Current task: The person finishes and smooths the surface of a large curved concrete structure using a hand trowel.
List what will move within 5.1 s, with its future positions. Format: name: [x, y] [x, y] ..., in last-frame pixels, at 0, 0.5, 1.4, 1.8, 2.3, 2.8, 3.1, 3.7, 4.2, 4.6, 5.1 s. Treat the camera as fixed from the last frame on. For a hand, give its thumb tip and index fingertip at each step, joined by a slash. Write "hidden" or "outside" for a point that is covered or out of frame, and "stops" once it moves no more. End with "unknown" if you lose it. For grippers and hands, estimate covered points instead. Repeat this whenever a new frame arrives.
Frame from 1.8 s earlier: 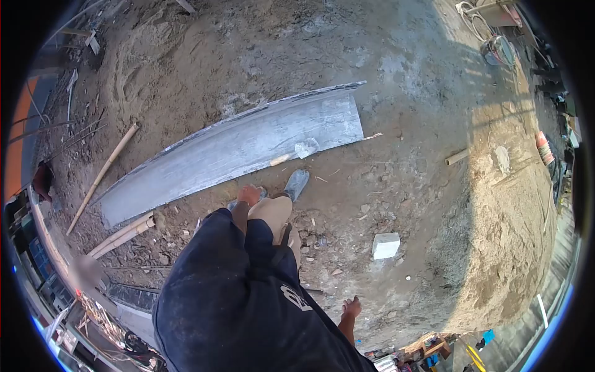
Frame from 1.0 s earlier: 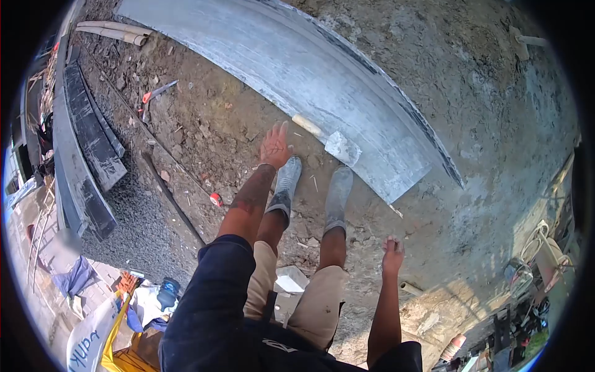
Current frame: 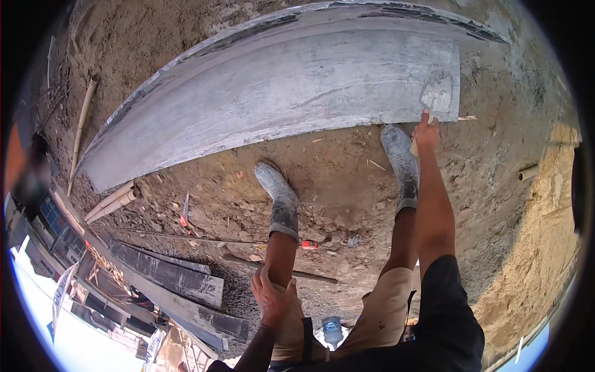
steel trowel with wooden handle: [434, 102] [391, 111] [444, 89] [225, 131] [409, 118] [450, 98] [464, 88] [469, 60] [467, 63] [451, 133] [429, 127]
left hand: [287, 279]/[266, 270] [289, 286]/[273, 275] [272, 280]/[257, 271] [267, 277]/[253, 271] [284, 277]/[268, 271] [298, 271]/[281, 265] [306, 272]/[290, 264] [312, 273]/[296, 266] [311, 273]/[296, 266] [311, 273]/[297, 266] [304, 274]/[289, 267]
right hand: [417, 110]/[420, 118] [379, 128]/[389, 131] [436, 83]/[430, 96] [236, 150]/[250, 143] [396, 146]/[414, 135] [440, 110]/[448, 104] [455, 104]/[460, 96] [455, 80]/[459, 74] [459, 75]/[461, 75] [439, 154]/[447, 148] [420, 147]/[426, 144]

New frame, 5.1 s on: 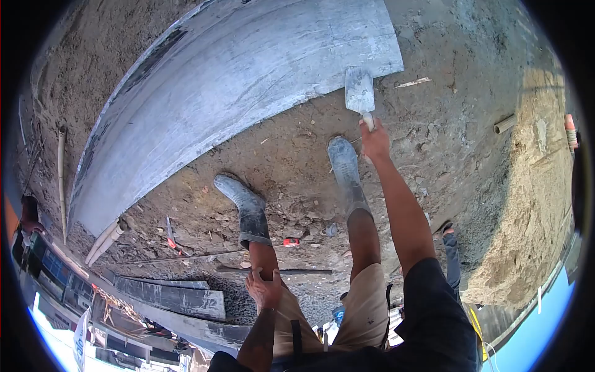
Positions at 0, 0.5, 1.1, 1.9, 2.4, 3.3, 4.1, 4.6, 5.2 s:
steel trowel with wooden handle: [362, 100] [377, 88] [401, 61] [336, 91] [423, 63] [377, 72] [241, 109] [277, 82] [144, 140]
left hand: [275, 273]/[259, 269] [226, 13]/outside [228, 6]/[196, 12] [226, 8]/[194, 12] [231, 9]/[201, 14] [234, 11]/[205, 13] [251, 298]/[237, 286] [243, 292]/[223, 280] [232, 289]/[218, 279]
right hand: [363, 122]/[373, 118] [377, 109]/[386, 104] [394, 82]/[402, 78] [350, 119]/[357, 106] [413, 83]/[424, 81] [365, 105]/[378, 94] [252, 147]/[258, 130] [292, 103]/[302, 85] [157, 140]/[155, 128]

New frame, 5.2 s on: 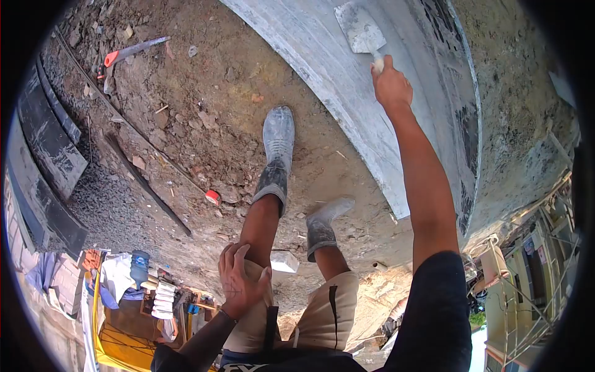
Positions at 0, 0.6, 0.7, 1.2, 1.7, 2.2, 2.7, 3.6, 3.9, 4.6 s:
steel trowel with wooden handle: [365, 37] [287, 44] [327, 87] [316, 81] [333, 111] [393, 198] [343, 119] [282, 33] outside outside
left hand: [265, 271]/[247, 246] [273, 271]/[252, 249] [275, 272]/[253, 250] [299, 276]/[278, 259] [307, 270]/[290, 256] [307, 268]/[291, 255] [291, 271]/[272, 258] [203, 237]/[182, 219] [182, 216]/[162, 201] [190, 198]/[174, 184]
right hand: [376, 72]/[388, 70] [312, 83]/[324, 78] [341, 119]/[352, 113] [339, 114]/[349, 106] [352, 138]/[360, 133] [396, 217]/[404, 213] [352, 149]/[365, 143] [296, 60]/[311, 49] outside outside

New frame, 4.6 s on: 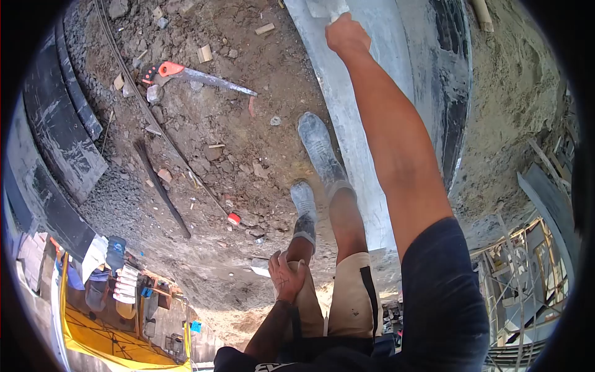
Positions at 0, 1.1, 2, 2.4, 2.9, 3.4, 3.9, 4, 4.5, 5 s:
steel trowel with wooden handle: [331, 8] [378, 108] [393, 160] [355, 19] [368, 159] [440, 27] [436, 25] [440, 102] [429, 69] outside
left hand: [302, 263]/[286, 252] [141, 102]/[138, 46] [147, 46]/[169, 1] [466, 71]/[491, 65] [473, 74]/[463, 53] [461, 154]/[458, 131] [464, 151]/[464, 130] [463, 155]/[463, 132] [464, 155]/[466, 133] [461, 159]/[462, 136]
right hand: [338, 36]/[346, 34] [354, 102]/[359, 113] [387, 145]/[382, 153] [326, 22]/[328, 25] [363, 144]/[355, 144] [449, 28]/[439, 13] [444, 31]/[440, 18] [446, 103]/[445, 91] [436, 70]/[431, 55] outside

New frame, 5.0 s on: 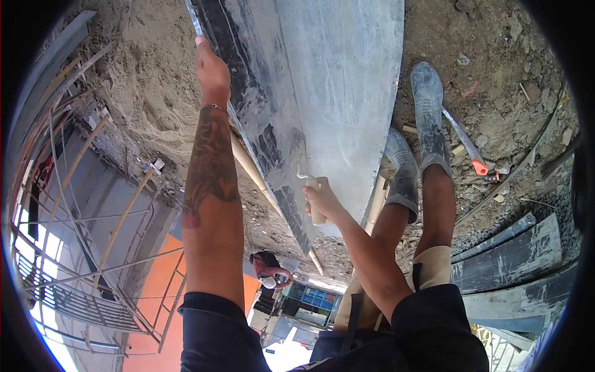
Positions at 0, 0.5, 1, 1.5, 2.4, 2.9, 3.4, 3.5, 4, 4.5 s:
steel trowel with wooden handle: [302, 166] [307, 158] [304, 153] [302, 148] [289, 181] [245, 9] outside outside [267, 108] outside
right hand: [303, 188]/[309, 184] [322, 177]/[330, 169] unknown

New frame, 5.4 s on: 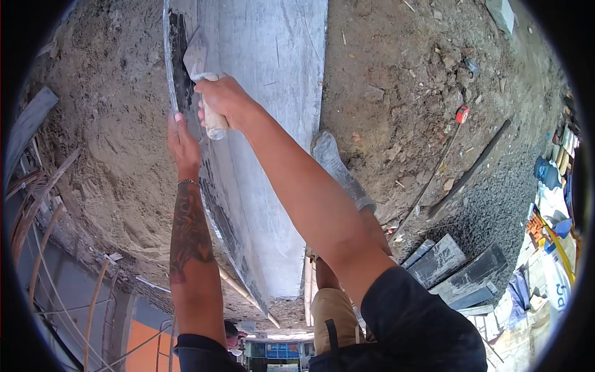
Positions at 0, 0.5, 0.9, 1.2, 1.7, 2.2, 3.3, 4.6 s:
steel trowel with wooden handle: [202, 71] [236, 185] [236, 170] [235, 154] [232, 154] [227, 167] [229, 214] [202, 151]
left hand: [178, 114]/[181, 109] [178, 112]/[184, 111] [177, 112]/[180, 109] [178, 111]/[177, 108] [177, 111]/[177, 107] [174, 115]/[184, 115] [174, 117]/[180, 112] [175, 116]/[194, 112]
right hand: [194, 89]/[203, 89] [253, 207]/[259, 194] [251, 182]/[255, 176] [250, 160]/[253, 169] [243, 171]/[249, 175] [221, 181]/[222, 184] [229, 242]/[237, 234] [203, 189]/[212, 180]

